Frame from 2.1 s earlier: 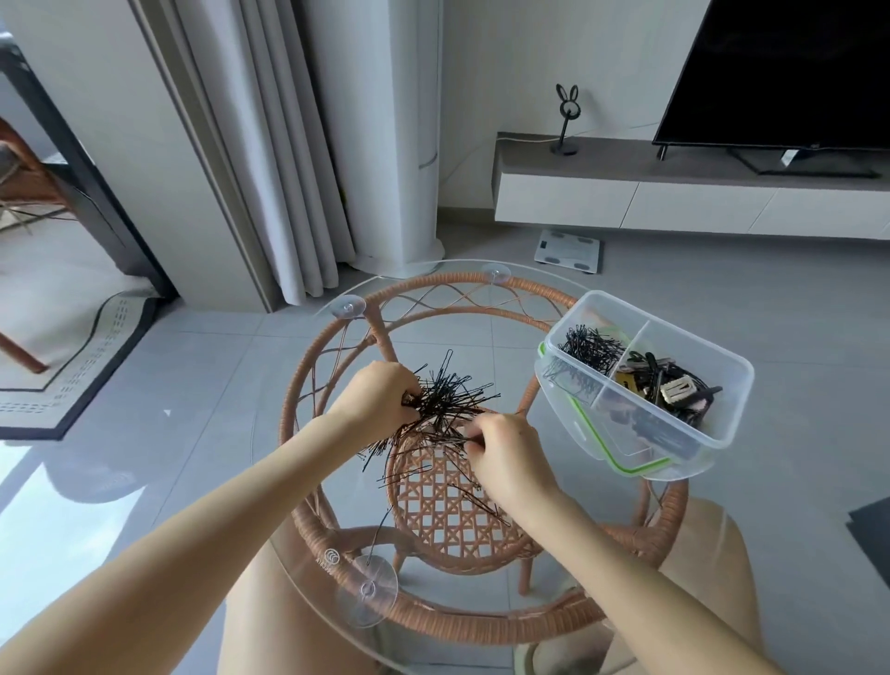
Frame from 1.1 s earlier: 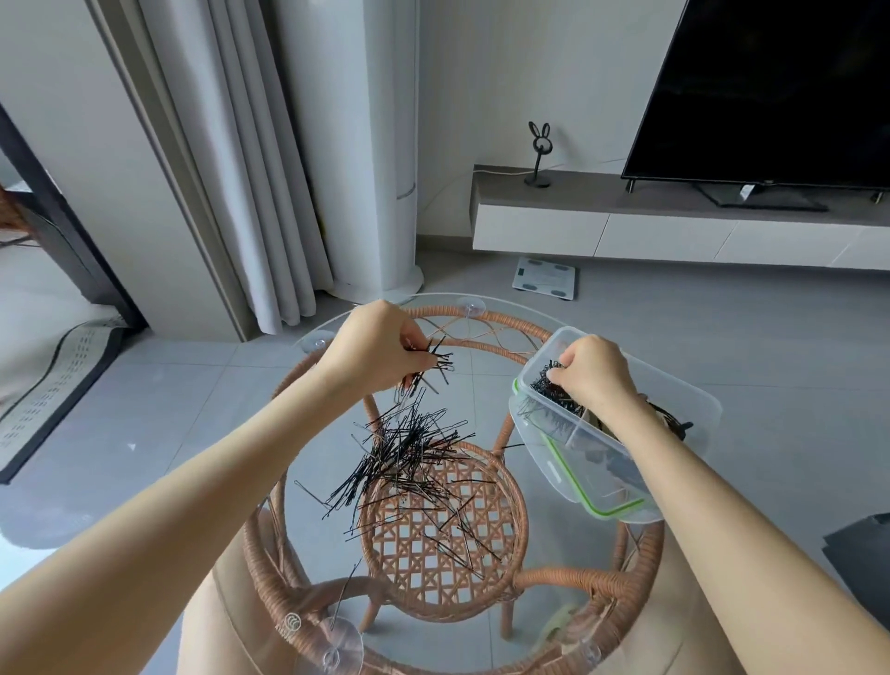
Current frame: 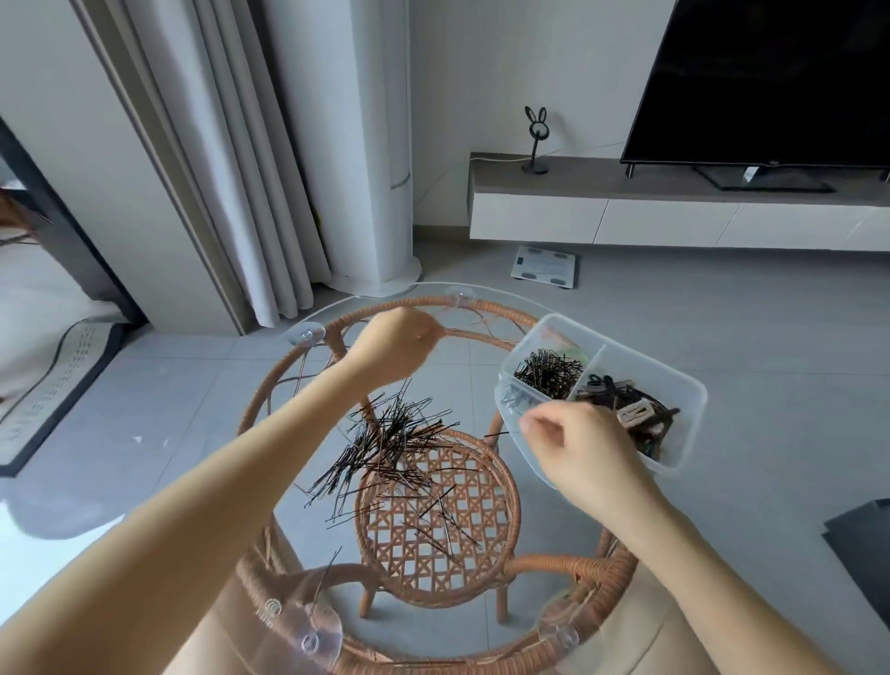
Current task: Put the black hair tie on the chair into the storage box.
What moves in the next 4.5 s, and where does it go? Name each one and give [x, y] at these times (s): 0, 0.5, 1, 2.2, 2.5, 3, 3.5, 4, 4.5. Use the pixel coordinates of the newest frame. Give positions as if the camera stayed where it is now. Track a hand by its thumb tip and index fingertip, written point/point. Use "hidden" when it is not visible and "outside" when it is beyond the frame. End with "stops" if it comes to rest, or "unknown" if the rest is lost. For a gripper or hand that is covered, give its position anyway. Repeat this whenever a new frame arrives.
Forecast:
bunch of black hairpins: [388, 443] [394, 438] [387, 459] [426, 484] [423, 489] [423, 489] [423, 489] [423, 489] [398, 490]
left hand: [437, 330]/[445, 332] [375, 425]/[377, 401] [363, 481]/[346, 423] [385, 464]/[377, 458] [396, 418]/[380, 423] [517, 339]/[497, 351] [569, 355]/[539, 354] [379, 417]/[369, 392] [370, 441]/[340, 413]
right hand: [522, 417]/[520, 431] [502, 435]/[492, 430] [403, 419]/[415, 382] [468, 407]/[470, 406] [552, 354]/[571, 350] [566, 341]/[563, 358] [617, 342]/[608, 372] [501, 484]/[518, 472] [418, 472]/[413, 478]

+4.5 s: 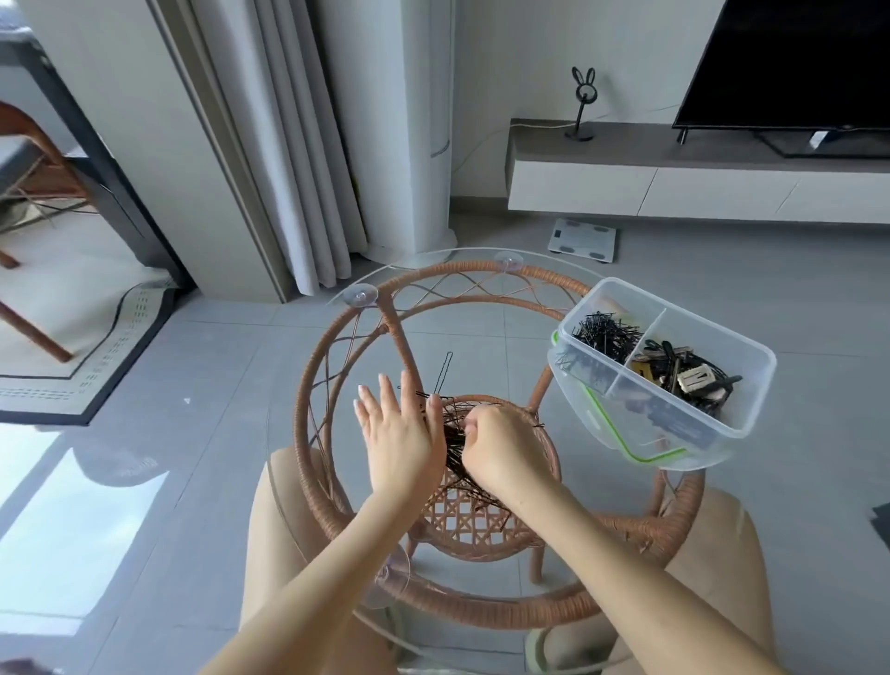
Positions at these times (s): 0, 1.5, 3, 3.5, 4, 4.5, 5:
bunch of black hairpins: [455, 443] [474, 460] [474, 460] [474, 460] [474, 460] [474, 460] [463, 449]
left hand: [432, 394]/[400, 368] [455, 424]/[442, 388] [452, 402]/[448, 398] [519, 341]/[514, 342] [600, 317]/[602, 319] [463, 350]/[473, 357] [471, 500]/[424, 440]
right hand: [479, 424]/[473, 430] [498, 458]/[507, 407] [602, 339]/[597, 341] [590, 295]/[604, 324] [683, 331]/[663, 320] [571, 426]/[574, 419] [455, 495]/[497, 444]

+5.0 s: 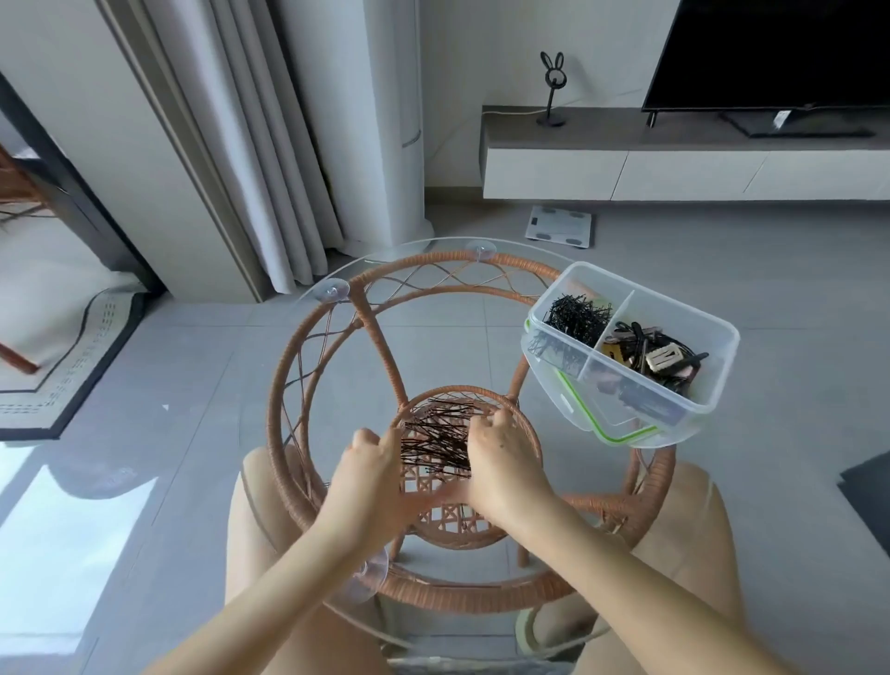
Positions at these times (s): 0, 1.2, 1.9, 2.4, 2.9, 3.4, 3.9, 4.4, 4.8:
bunch of black hairpins: [438, 440] [443, 431] [450, 447] [450, 447] [450, 447] [450, 447] [438, 447] [456, 466] [464, 469]
left hand: [448, 490]/[399, 433] [433, 428]/[427, 420] [432, 380]/[415, 395] [480, 327]/[466, 347] [562, 297]/[573, 302] [533, 295]/[521, 312] [416, 387]/[419, 370] [369, 391]/[388, 389] [423, 399]/[447, 394]
right hand: [432, 486]/[473, 432] [454, 429]/[458, 431] [555, 327]/[559, 339] [575, 308]/[571, 312] [663, 280]/[664, 314] [563, 369]/[556, 371] [438, 400]/[426, 378] [540, 417]/[514, 410] [496, 424]/[470, 417]

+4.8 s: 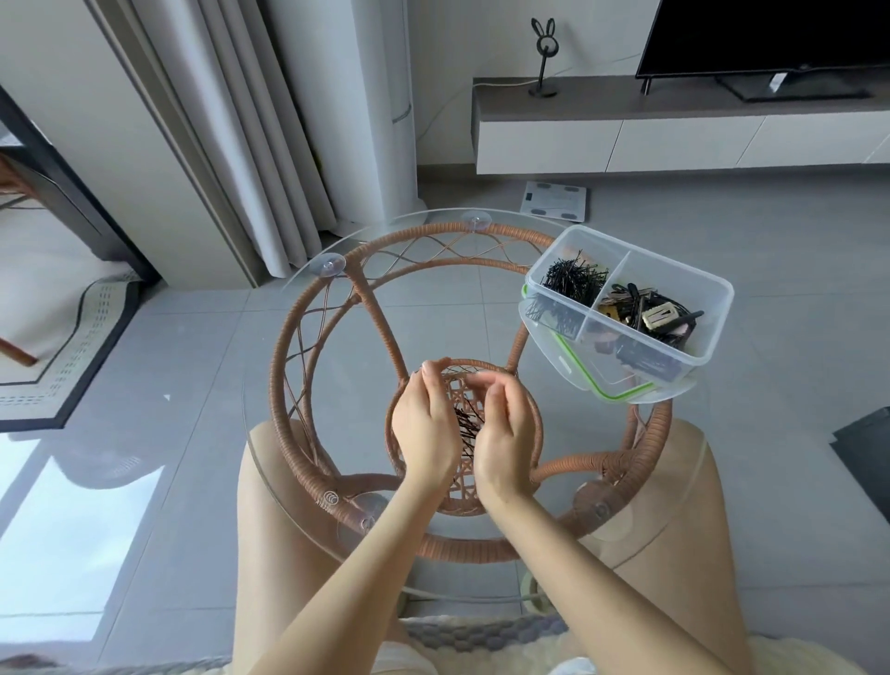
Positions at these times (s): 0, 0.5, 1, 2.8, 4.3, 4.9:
bunch of black hairpins: [467, 429] [454, 427] [443, 411] hidden hidden hidden
left hand: [424, 362]/[447, 359] [433, 461]/[455, 378] [440, 419]/[453, 390] [468, 380]/[466, 370] [434, 410]/[436, 393] [413, 407]/[423, 401]
right hand: [497, 384]/[471, 379] [433, 479]/[495, 416] [473, 409]/[463, 401] [616, 232]/[611, 263] [471, 403]/[451, 381] [475, 443]/[472, 433]

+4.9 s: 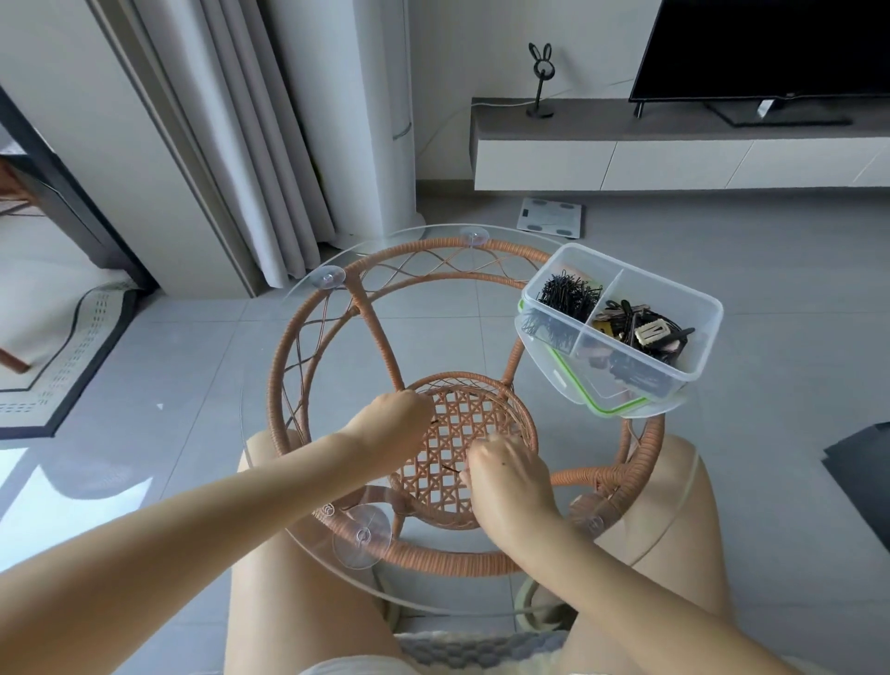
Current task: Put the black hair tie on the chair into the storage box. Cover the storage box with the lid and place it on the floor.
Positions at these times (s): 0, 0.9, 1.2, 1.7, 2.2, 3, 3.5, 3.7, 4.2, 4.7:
clear plastic storage box: [619, 327] [619, 327] [619, 322] [471, 362] [445, 380] [454, 377] stops
green-rimmed flower-print lid: [602, 369] [602, 369] [602, 369] [602, 369] [601, 339] [475, 336] [457, 362] stops
left hand: [409, 418]/[420, 412] [526, 266]/[526, 273] [520, 285]/[525, 307] [375, 354]/[374, 373] [353, 373]/[355, 383] [369, 308]/[374, 310] [371, 349]/[355, 364] [370, 354]/[356, 369] [364, 353]/[354, 366] [362, 345]/[342, 358]
right hand: [470, 455]/[467, 445] [610, 287]/[594, 296] [675, 337]/[686, 348] [562, 373]/[575, 390] [583, 419]/[599, 416] [554, 266]/[545, 276] [522, 284]/[535, 317] [517, 288]/[526, 319] [521, 309]/[531, 309] [524, 336]/[562, 365]

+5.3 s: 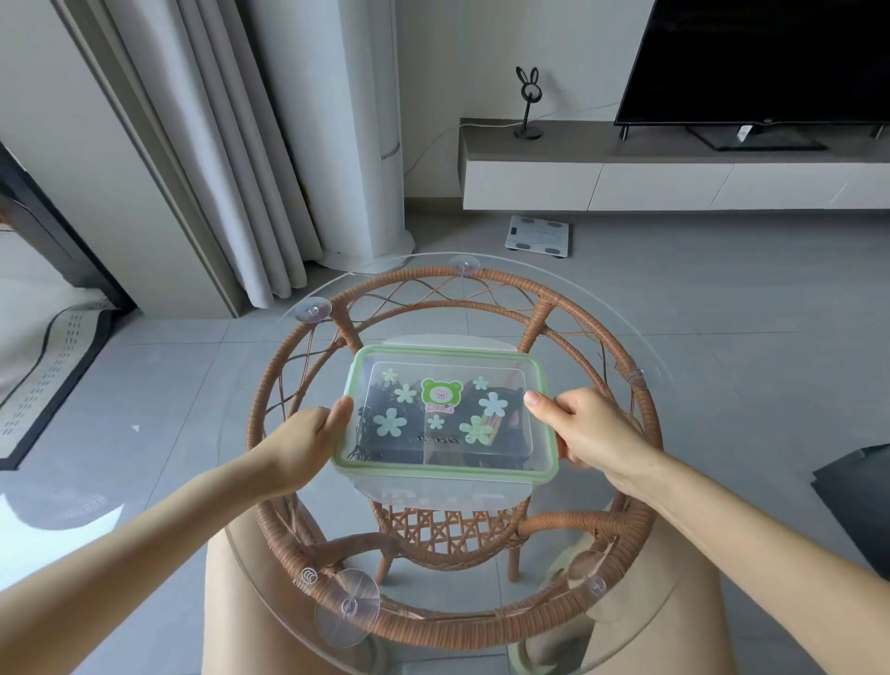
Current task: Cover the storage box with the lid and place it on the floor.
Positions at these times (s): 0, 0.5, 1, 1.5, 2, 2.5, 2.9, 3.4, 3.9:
clear plastic storage box: [445, 425] [432, 445] [433, 447] [418, 443] [380, 471] [300, 511] [35, 518] [185, 480] [394, 449]
green-rimmed flower-print lid: [445, 412] [438, 431] [436, 434] [417, 428] [375, 443] [298, 482] [21, 507] [185, 472] [394, 446]
left hand: [353, 393]/[353, 450] [376, 333]/[341, 333] [387, 432]/[366, 501] [366, 390]/[363, 415] [320, 483]/[330, 481] [207, 533]/[226, 531] outside [128, 500]/[127, 503] [352, 453]/[359, 450]
right hand: [524, 390]/[567, 426] [482, 440]/[519, 519] [489, 393]/[525, 442] [453, 437]/[477, 513] [388, 469]/[378, 528] [397, 443]/[412, 475] [417, 397]/[432, 372] [475, 371]/[493, 350] [490, 366]/[507, 348]

